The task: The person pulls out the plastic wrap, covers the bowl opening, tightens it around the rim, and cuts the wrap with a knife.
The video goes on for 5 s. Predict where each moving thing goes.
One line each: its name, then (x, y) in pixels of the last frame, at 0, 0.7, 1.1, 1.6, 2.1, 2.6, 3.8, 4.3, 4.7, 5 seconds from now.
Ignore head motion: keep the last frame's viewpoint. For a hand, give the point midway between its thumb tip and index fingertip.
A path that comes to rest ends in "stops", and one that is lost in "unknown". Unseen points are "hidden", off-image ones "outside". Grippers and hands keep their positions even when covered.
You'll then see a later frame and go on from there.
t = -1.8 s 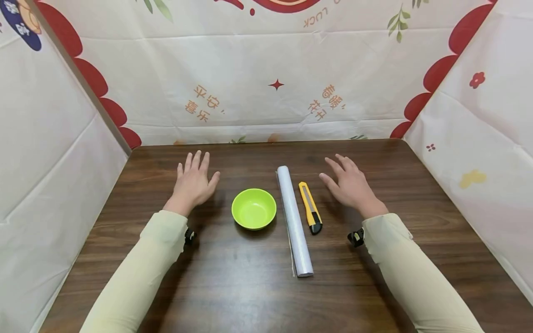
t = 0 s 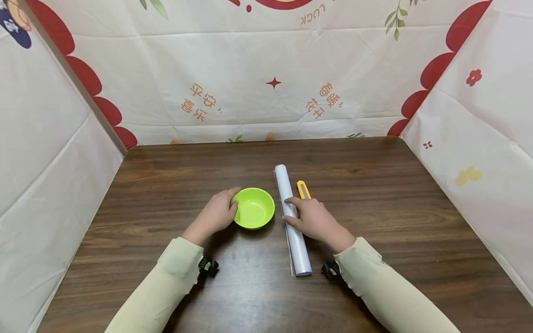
roll of plastic wrap: (292, 219) (292, 219) (290, 204) (279, 177) (255, 169) (239, 184) (243, 188) (239, 187) (244, 187) (243, 186)
green bowl: (252, 208) (252, 209) (252, 212) (255, 217) (261, 222) stops
left hand: (248, 194) (246, 196) (246, 199) (249, 203) (254, 207) (253, 208) (214, 190) (205, 185) (208, 184) (208, 182)
right hand: (292, 210) (294, 208) (292, 197) (282, 174) (262, 168) (248, 182) (249, 183) (251, 181) (266, 169) (297, 182)

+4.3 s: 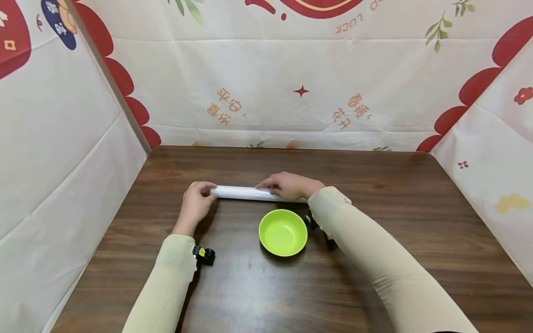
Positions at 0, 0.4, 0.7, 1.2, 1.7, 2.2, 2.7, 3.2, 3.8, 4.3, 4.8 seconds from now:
yellow utility knife: (341, 227) (341, 227) (341, 227) (341, 227) (336, 227) (332, 223) stops
left hand: (226, 190) (229, 189) (229, 187) (229, 186) (228, 184) (229, 183) (229, 181) (228, 179) (227, 179) (231, 180) (234, 182)
right hand: (272, 189) (289, 178) (320, 193) (321, 199) (320, 198) (318, 199) (321, 200) (323, 198) (323, 191) (320, 189) (319, 193)

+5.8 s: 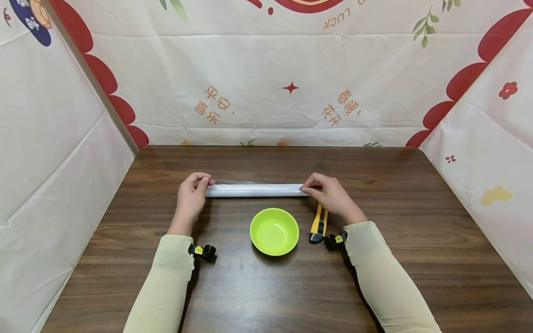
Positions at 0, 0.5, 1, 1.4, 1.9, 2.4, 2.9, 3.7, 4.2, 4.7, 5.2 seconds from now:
left hand: (217, 178) (216, 174) (217, 172) (218, 172) (218, 173) (217, 168) (215, 164) stops
right hand: (312, 190) (314, 186) (316, 183) (317, 183) (319, 182) (319, 174) (318, 173) (319, 173) (319, 170) stops

